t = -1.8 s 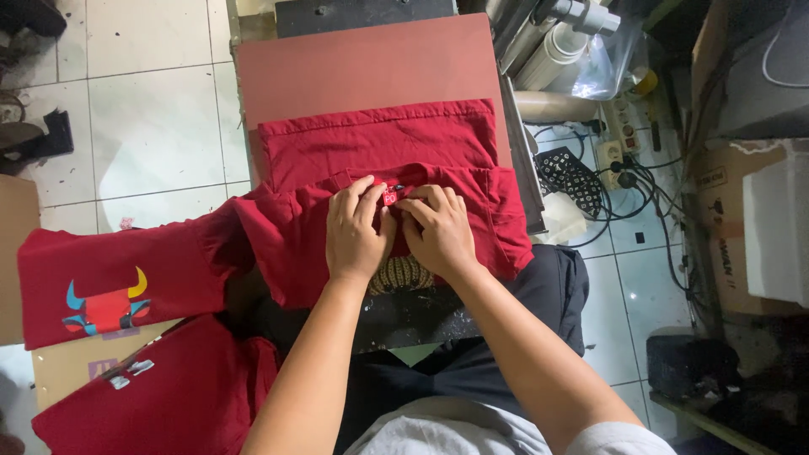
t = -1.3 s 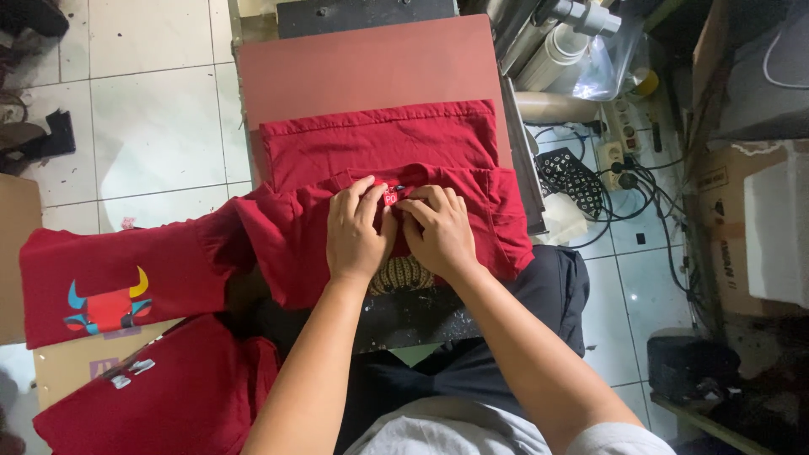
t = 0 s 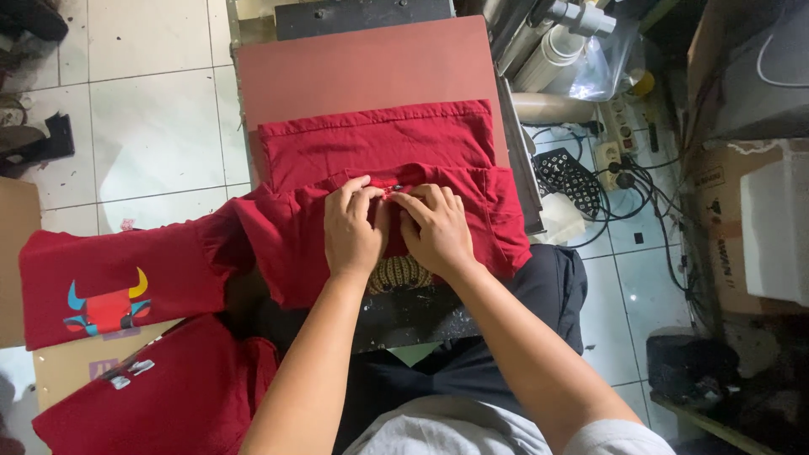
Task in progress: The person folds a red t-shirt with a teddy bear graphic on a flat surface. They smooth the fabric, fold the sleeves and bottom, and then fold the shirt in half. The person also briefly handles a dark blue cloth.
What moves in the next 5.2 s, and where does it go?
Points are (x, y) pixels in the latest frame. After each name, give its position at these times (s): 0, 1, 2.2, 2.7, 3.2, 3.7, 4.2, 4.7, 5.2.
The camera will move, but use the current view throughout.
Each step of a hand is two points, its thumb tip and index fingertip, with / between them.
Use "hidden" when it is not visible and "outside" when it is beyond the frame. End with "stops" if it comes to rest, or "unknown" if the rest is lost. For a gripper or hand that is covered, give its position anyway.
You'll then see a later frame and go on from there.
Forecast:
left hand: (385, 200)/(381, 193) (388, 201)/(381, 197) (388, 182)/(389, 180) (387, 208)/(384, 186) (376, 188)/(372, 188) (384, 192)/(377, 201) stops
right hand: (402, 217)/(395, 198) (402, 216)/(397, 196) (421, 221)/(419, 209) (419, 224)/(415, 209) (419, 226)/(414, 211) (419, 226)/(415, 210) (411, 218)/(399, 190) (410, 224)/(394, 204) (409, 223)/(396, 204)

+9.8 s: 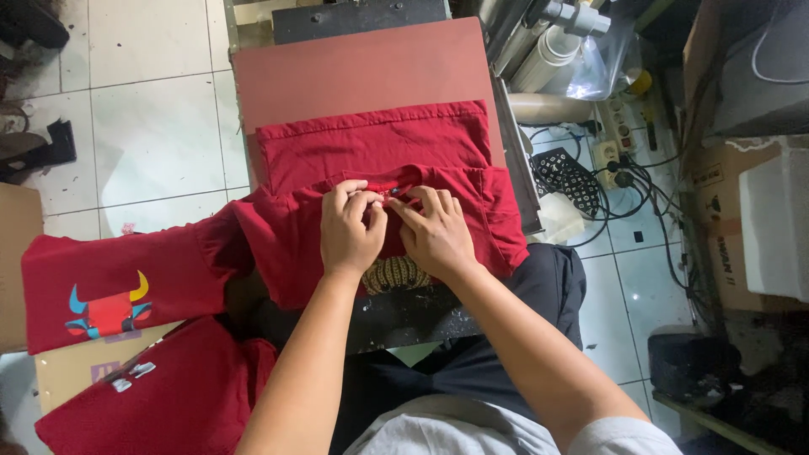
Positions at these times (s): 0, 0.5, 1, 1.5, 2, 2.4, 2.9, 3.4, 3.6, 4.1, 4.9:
left hand: (375, 204)/(376, 204) (378, 204)/(379, 192) (382, 210)/(378, 188) (381, 210)/(376, 188) (384, 206)/(374, 190) (385, 205)/(376, 189) (380, 203)/(372, 189) (382, 194)/(375, 187) (367, 195)/(375, 188) (372, 193)/(375, 187) (356, 212)/(344, 184)
right hand: (406, 225)/(393, 203) (406, 223)/(396, 198) (403, 203)/(402, 178) (398, 188)/(399, 182) (400, 187)/(401, 181) (399, 188)/(400, 181) (392, 202)/(393, 182) (390, 188)/(397, 185) (400, 194)/(398, 184) (399, 224)/(387, 209) (427, 191)/(434, 155)

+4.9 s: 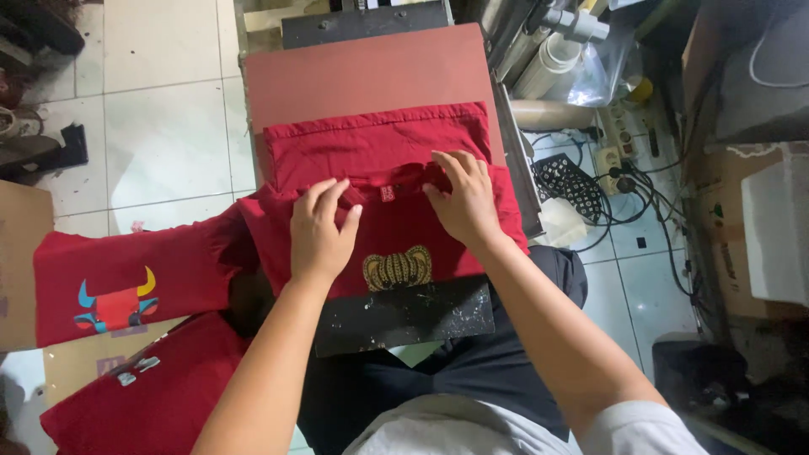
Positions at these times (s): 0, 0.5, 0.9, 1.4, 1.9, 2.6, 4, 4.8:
left hand: (358, 209)/(347, 181) (353, 196)/(342, 175) (393, 208)/(380, 192) (389, 206)/(376, 195) (383, 238)/(381, 211) (355, 245)/(348, 221) (372, 266)/(354, 228) (373, 258)/(367, 230)
right hand: (427, 189)/(435, 154) (407, 199)/(411, 188) (400, 190)/(403, 182) (392, 187)/(399, 185) (422, 242)/(416, 214) (432, 250)/(434, 224) (429, 228)/(445, 187) (397, 291)/(393, 262)

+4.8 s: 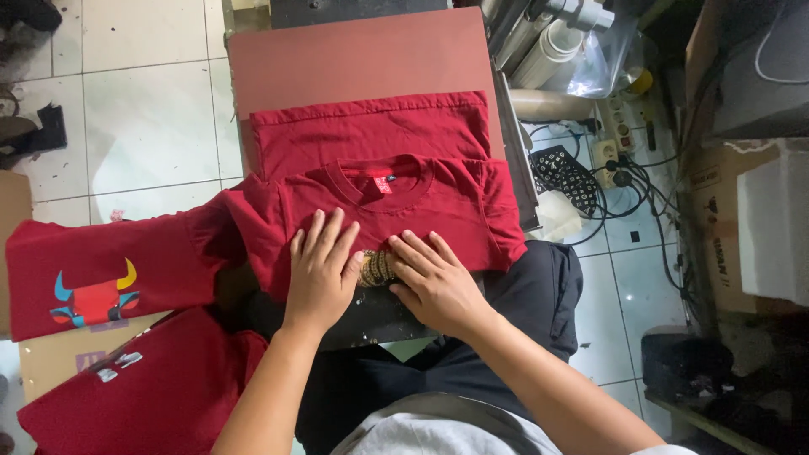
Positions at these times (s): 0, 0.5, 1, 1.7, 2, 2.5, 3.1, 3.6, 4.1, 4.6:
left hand: (363, 254)/(358, 224) (363, 259)/(353, 260) (358, 249)/(350, 254) (360, 244)/(358, 247) (362, 246)/(357, 246) (332, 212)/(323, 183) (277, 240)/(290, 223) (358, 212)/(352, 185) (371, 255)/(362, 210) (335, 220)/(330, 201)
right hand: (388, 289)/(384, 258) (418, 257)/(422, 253) (411, 258)/(413, 243) (414, 245)/(416, 243) (409, 243)/(414, 238) (434, 195)/(431, 165) (481, 213)/(468, 197) (423, 215)/(414, 186) (406, 254)/(406, 208) (427, 185)/(434, 164)

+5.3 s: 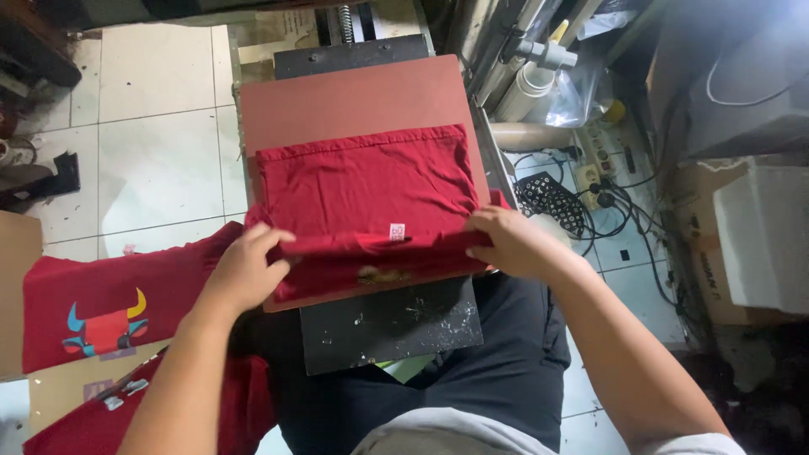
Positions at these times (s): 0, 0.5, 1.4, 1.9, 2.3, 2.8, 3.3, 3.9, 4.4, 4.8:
red t-shirt with teddy bear print: (373, 216) (365, 198) (363, 188) (376, 246) (374, 148) (367, 171) (370, 181) (373, 198) stops
left hand: (280, 267)/(293, 244) (251, 192)/(200, 152) (300, 252)/(300, 265) (193, 245)/(208, 246) (206, 149)/(199, 142) (278, 222)/(278, 223) (272, 240)/(273, 242) (274, 246)/(270, 241) (296, 288)/(276, 289) (299, 302)/(275, 299)
right hand: (473, 253)/(467, 239) (475, 159)/(480, 119) (452, 245)/(456, 246) (536, 199)/(520, 167) (506, 126)/(525, 62) (457, 206)/(457, 206) (466, 231)/(472, 234) (460, 229)/(467, 221) (475, 265)/(486, 251) (481, 267)/(495, 255)

